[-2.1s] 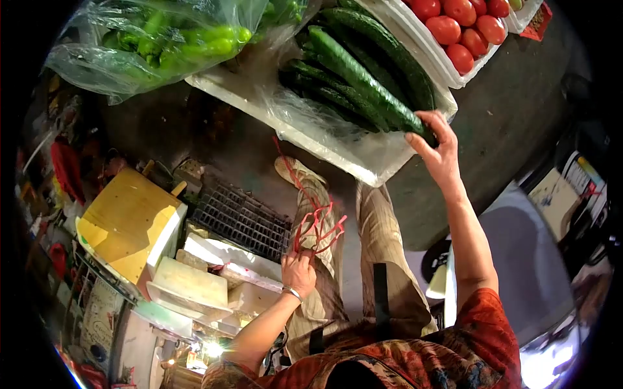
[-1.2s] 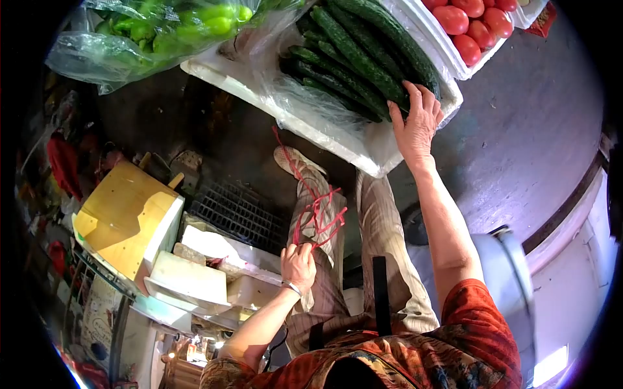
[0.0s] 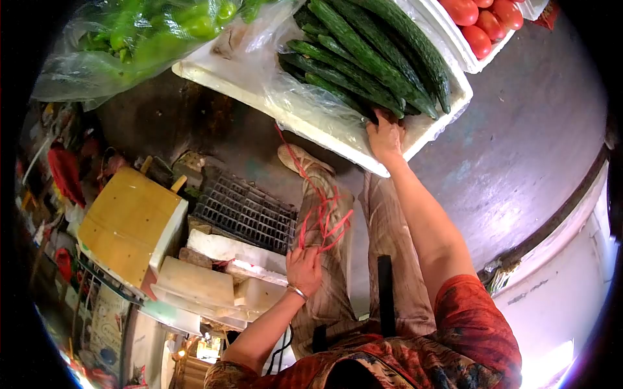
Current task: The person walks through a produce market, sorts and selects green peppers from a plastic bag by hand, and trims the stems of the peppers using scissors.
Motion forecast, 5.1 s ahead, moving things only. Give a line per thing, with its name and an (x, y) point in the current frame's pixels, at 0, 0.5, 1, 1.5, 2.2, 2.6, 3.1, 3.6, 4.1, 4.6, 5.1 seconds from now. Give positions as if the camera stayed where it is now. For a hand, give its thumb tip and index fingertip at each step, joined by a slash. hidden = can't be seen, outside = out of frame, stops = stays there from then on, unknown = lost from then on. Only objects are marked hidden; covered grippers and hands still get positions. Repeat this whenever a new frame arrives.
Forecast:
curved dark green cucumber: (336, 92) (340, 98) (338, 125) (388, 47) stops
clear plastic cucumber bag: (308, 101) (308, 101) (308, 101) (308, 101) (344, 103) (339, 160) (336, 142) (262, 139) stops
red plastic string: (322, 217) (322, 216) (323, 216) (323, 216) (322, 216) (310, 233) (321, 220) (312, 231) (284, 243) (257, 255) (175, 310)
left hand: (319, 255)/(317, 249) (318, 255)/(318, 249) (319, 255)/(318, 249) (318, 255)/(317, 249) (316, 257)/(315, 251) (314, 259)/(315, 251) (314, 256)/(315, 248) (310, 258)/(310, 251) (301, 262)/(301, 251) (267, 289)/(268, 284) (198, 338)/(203, 328)
right hand: (371, 123)/(380, 108) (364, 128)/(377, 110) (368, 156)/(373, 133) (419, 97)/(429, 73) (397, 137)/(398, 131) (328, 213)/(319, 189) (346, 190)/(341, 163) (251, 184)/(232, 168) (153, 220)/(150, 193) (316, 260)/(322, 246) (234, 368)/(185, 323)

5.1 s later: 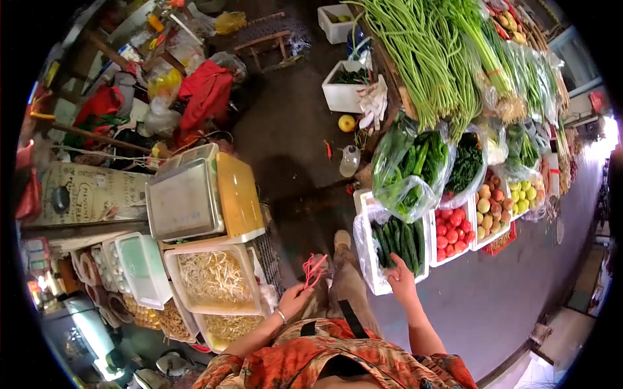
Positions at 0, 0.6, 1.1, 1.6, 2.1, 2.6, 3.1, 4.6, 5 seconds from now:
red plastic string: (313, 269) (313, 232) (300, 187) (278, 162) (248, 138) (241, 93) (288, 40) (301, 102) (296, 108)
left hand: (311, 290)/(310, 289) (304, 248)/(302, 251) (271, 174)/(270, 175) (243, 133)/(243, 139) (221, 103)/(225, 105) (223, 47)/(225, 49) outside (264, 38)/(269, 39) (272, 38)/(275, 38)
right hand: (390, 279)/(391, 261) (406, 157)/(403, 147) (388, 53)/(393, 62) (389, 55)/(392, 64) (396, 64)/(396, 73) (384, 60)/(385, 67) (258, 2)/(259, 10) (293, 69)/(306, 69) (295, 60)/(306, 59)

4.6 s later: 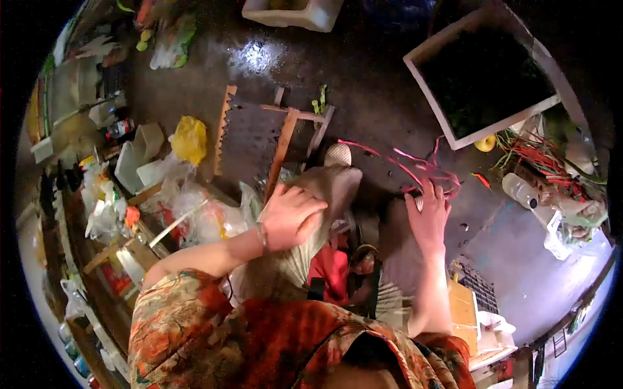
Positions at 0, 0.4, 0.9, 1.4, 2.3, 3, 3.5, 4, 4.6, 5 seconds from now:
red plastic string: (421, 170) (425, 185) stops
wooden folding stool with woven seat: (261, 146) (261, 146) (261, 146) (258, 157) (173, 210) (167, 206) (161, 249) (161, 249) (161, 249) hidden
clear plastic bag of green peppers: (272, 199) (272, 199) (272, 199) (272, 199) (272, 199) (272, 199) (272, 199) (246, 218) (211, 246) (194, 229)
small pink plastic bag: hidden hidden hidden hidden (259, 219) (259, 219) (259, 219) (259, 219) (223, 263) (204, 254)
left hand: (315, 218)/(323, 207) (328, 202)/(335, 199) (258, 176)/(248, 160) (233, 169)/(230, 161) (185, 187)/(185, 180) (186, 191)/(186, 190) (245, 206)/(224, 201) (214, 206)/(213, 205) (168, 231)/(168, 235) (131, 215)/(124, 220)
right hand: (414, 196)/(430, 173) (427, 208)/(442, 188) (454, 251)/(467, 240) (459, 263)/(466, 255) (449, 256)/(453, 248) (449, 244)/(456, 234) (446, 241)/(453, 232) (446, 248)/(452, 238) (441, 253)/(448, 243) (442, 268)/(448, 260)

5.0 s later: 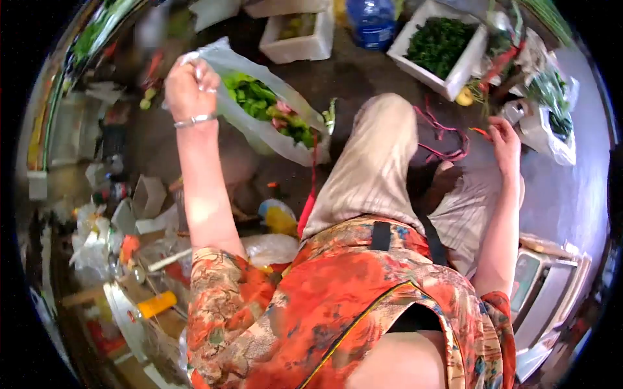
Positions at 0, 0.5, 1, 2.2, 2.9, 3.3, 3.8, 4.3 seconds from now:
clear plastic bag of green peppers: (265, 109) (391, 52) (454, 134) (437, 127) (437, 133) (449, 130) stops
long twisted green pepper: hidden hidden hidden hidden hidden (459, 130) (470, 104) (474, 108)
small pink plastic bag: (282, 115) (403, 74) hidden (445, 121) stops
left hand: (199, 68)/(194, 62) outside (412, 95)/(415, 96) (410, 104)/(411, 106) (412, 121)/(415, 123) (426, 110)/(438, 104) (470, 120)/(471, 98) (474, 97)/(481, 109)
right hand: (492, 128)/(491, 120) (501, 129)/(500, 123) (509, 140)/(508, 133) (436, 187)/(434, 186) (446, 174)/(442, 161) (468, 119)/(465, 121) (489, 98)/(477, 99) (495, 96)/(484, 98)

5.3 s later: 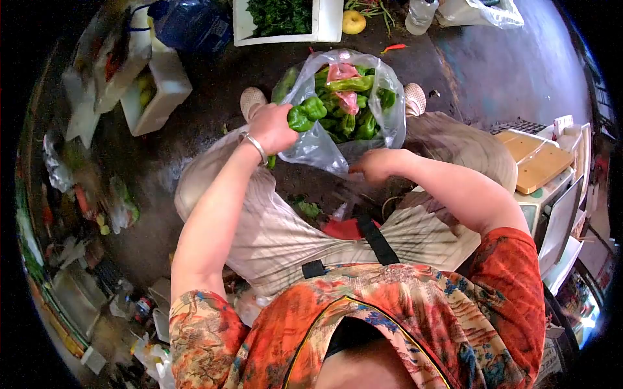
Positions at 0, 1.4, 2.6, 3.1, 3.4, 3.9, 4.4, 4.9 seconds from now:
clear plastic bag of green peppers: (343, 109) (350, 120) stops
long twisted green pepper: (301, 117) (278, 72) (252, 53) (246, 56) (243, 53) (239, 53) (269, 50) (278, 48)
tapered green pepper: hidden (338, 89) (284, 48) (277, 49) (274, 44) (278, 49) (308, 48) (314, 50)
wrinkled green pepper: hidden hidden hidden (374, 81) (365, 81) (361, 50) (354, 40) (365, 52)
left hand: (291, 128)/(289, 111) (298, 79)/(304, 63) (292, 63)/(295, 49) (284, 65)/(290, 51) (285, 61)/(292, 49) (274, 65)/(300, 42) (305, 59)/(336, 42) (301, 55)/(343, 48)
right hand: (369, 177)/(352, 172) (351, 95)/(333, 76) (350, 127)/(349, 125) (383, 91)/(391, 78) (370, 90)/(373, 76) (379, 38)/(366, 11) (372, 34)/(363, 4) (390, 13)/(377, 9)

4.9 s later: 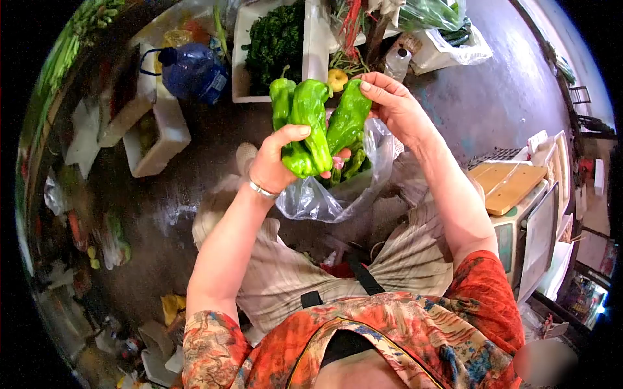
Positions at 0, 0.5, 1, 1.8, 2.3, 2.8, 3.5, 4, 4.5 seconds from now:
clear plastic bag of green peppers: (341, 177) (341, 177) (341, 177) (341, 177) (328, 165) (359, 166) (326, 157) (318, 152) (320, 169)
long twisted green pepper: (284, 117) (285, 115) (313, 126) (259, 124) (284, 155) (253, 131) (229, 139) (228, 141) (255, 148)
tapered green pepper: (311, 119) (312, 119) (344, 140) (285, 126) (301, 161) (282, 150) (260, 148) (255, 149) (271, 153)
wrinkled green pepper: (349, 117) (354, 120) (369, 117) (351, 151) hidden hidden hidden hidden hidden
small pink plastic bag: (325, 148) (325, 148) (325, 148) (325, 148) (329, 137) (341, 147) (345, 149) (348, 149) (373, 166)
left hand: (302, 125)/(332, 116) (305, 131)/(341, 116) (340, 168)/(357, 131) (290, 140)/(289, 125) (303, 173)/(302, 174) (279, 180)/(282, 135) (257, 170)/(262, 143) (255, 171)/(249, 151) (262, 174)/(260, 150)
right hand: (367, 83)/(358, 80) (377, 81)/(369, 83) (369, 79)/(363, 83) (353, 126)/(354, 118) (335, 148)/(337, 141) (344, 161)/(337, 150) (322, 167)/(313, 161) (337, 176)/(333, 172) (353, 187)/(351, 180)

